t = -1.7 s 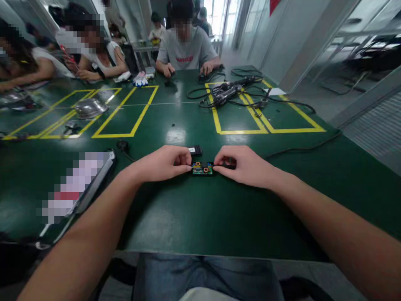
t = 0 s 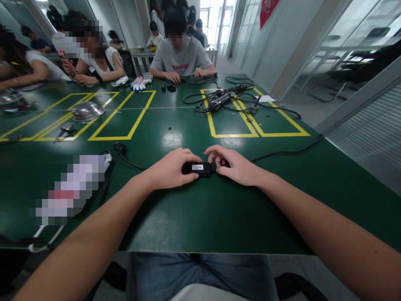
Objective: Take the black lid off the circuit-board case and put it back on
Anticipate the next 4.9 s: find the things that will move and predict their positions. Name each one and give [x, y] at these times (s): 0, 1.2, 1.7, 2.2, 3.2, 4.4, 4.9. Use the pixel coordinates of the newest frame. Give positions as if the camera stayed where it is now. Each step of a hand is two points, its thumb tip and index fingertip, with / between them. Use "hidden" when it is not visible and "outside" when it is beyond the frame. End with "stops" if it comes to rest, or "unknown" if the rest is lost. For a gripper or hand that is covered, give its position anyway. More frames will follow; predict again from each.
black lid with white label: [197, 168] [198, 168] [198, 167] [197, 167] [198, 167] [198, 164] [186, 153]
left hand: [195, 176]/[202, 166] [197, 175]/[201, 166] [196, 175]/[201, 164] [196, 174]/[200, 165] [196, 175]/[200, 165] [198, 172]/[202, 157] [184, 156]/[184, 155]
right hand: [215, 171]/[204, 158] [205, 176]/[205, 167] [205, 176]/[204, 167] [205, 175]/[203, 167] [205, 176]/[204, 166] [204, 178]/[201, 157] [211, 171]/[212, 170]

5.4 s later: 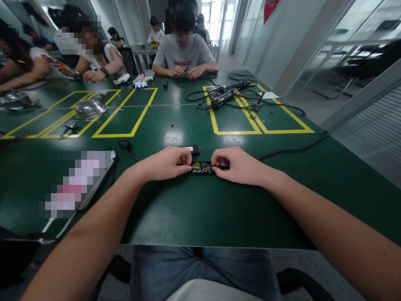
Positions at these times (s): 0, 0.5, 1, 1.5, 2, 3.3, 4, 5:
black lid with white label: [190, 150] [190, 150] [190, 150] [190, 150] [189, 149] [202, 165] [201, 158] [192, 151]
left hand: [191, 169]/[187, 169] [189, 166]/[187, 167] [186, 168]/[186, 168] [184, 168]/[185, 170] [187, 153]/[192, 145] [201, 173]/[208, 163] [201, 163]/[202, 152] [189, 156]/[187, 157]
right hand: [214, 169]/[214, 169] [218, 168]/[215, 167] [218, 170]/[218, 169] [214, 168]/[215, 170] [215, 170]/[214, 166] [209, 176]/[206, 166] [207, 174]/[206, 158] [214, 172]/[217, 166]

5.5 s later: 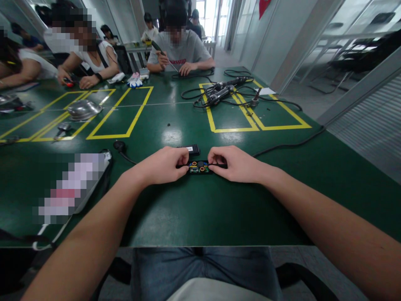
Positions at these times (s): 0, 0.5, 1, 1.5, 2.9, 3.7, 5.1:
black lid with white label: [189, 150] [189, 150] [189, 150] [189, 150] [189, 150] [188, 151] [197, 163]
left hand: [186, 169]/[183, 169] [185, 167]/[184, 168] [185, 167]/[183, 168] [185, 167]/[183, 168] [179, 167]/[182, 169] [190, 153]/[194, 149] [197, 171]/[201, 161]

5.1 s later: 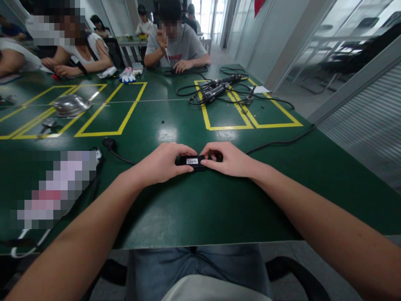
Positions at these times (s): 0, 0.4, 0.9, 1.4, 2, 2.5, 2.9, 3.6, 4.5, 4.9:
black lid with white label: [192, 161] [191, 161] [182, 145] stops
left hand: [191, 169]/[196, 159] [194, 167]/[197, 151] [178, 150]/[180, 149] [182, 166]/[178, 166] [182, 165]/[179, 166] [179, 164]/[178, 161] [178, 166]/[178, 167] [178, 166]/[176, 165] [175, 163]/[175, 167] [179, 151]/[183, 139]
right hand: [200, 163]/[202, 162] [201, 160]/[200, 154] [204, 164]/[206, 164] [204, 164]/[205, 165] [202, 165]/[205, 164] [208, 162]/[207, 161] [208, 162]/[207, 163] stops

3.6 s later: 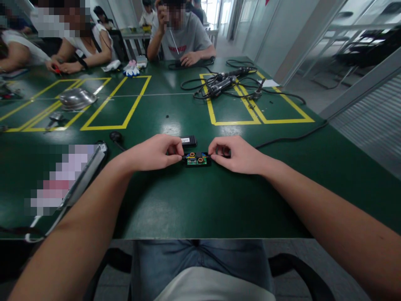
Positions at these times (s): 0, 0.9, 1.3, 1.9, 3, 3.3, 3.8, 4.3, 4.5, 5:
black lid with white label: [185, 141] [185, 141] [184, 142] [193, 143] [196, 156] [196, 155] [196, 156] [197, 156] [196, 155] [193, 143]
left hand: [181, 160]/[179, 160] [178, 158]/[179, 161] [183, 145]/[187, 134] [191, 150]/[194, 137] [193, 165]/[199, 153] [193, 165]/[199, 153] [194, 165]/[198, 154] [193, 165]/[199, 154] [194, 165]/[198, 153] [191, 151]/[188, 143]
right hand: [211, 158]/[209, 158] [211, 159]/[212, 161] [210, 158]/[210, 160] [215, 158]/[211, 146] [206, 165]/[204, 157] [204, 165]/[204, 157] [204, 167]/[204, 157] [204, 166]/[204, 156] [204, 166]/[203, 157] [204, 162]/[203, 141]

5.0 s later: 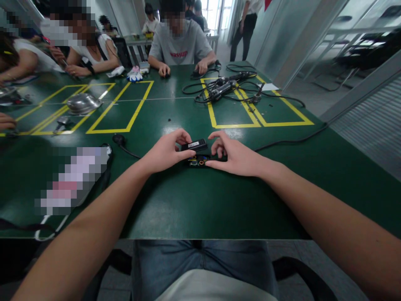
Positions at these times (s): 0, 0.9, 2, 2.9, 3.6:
black lid with white label: [194, 145] [188, 146] [187, 146] [198, 157] [198, 157]
left hand: [193, 153]/[190, 145] [187, 163]/[183, 160] [185, 148]/[188, 147] [196, 167]/[205, 156] [196, 166]/[203, 155]
right hand: [205, 164]/[205, 143] [208, 161]/[210, 160] [213, 161]/[214, 162] [215, 168]/[207, 152] [206, 167]/[206, 158]

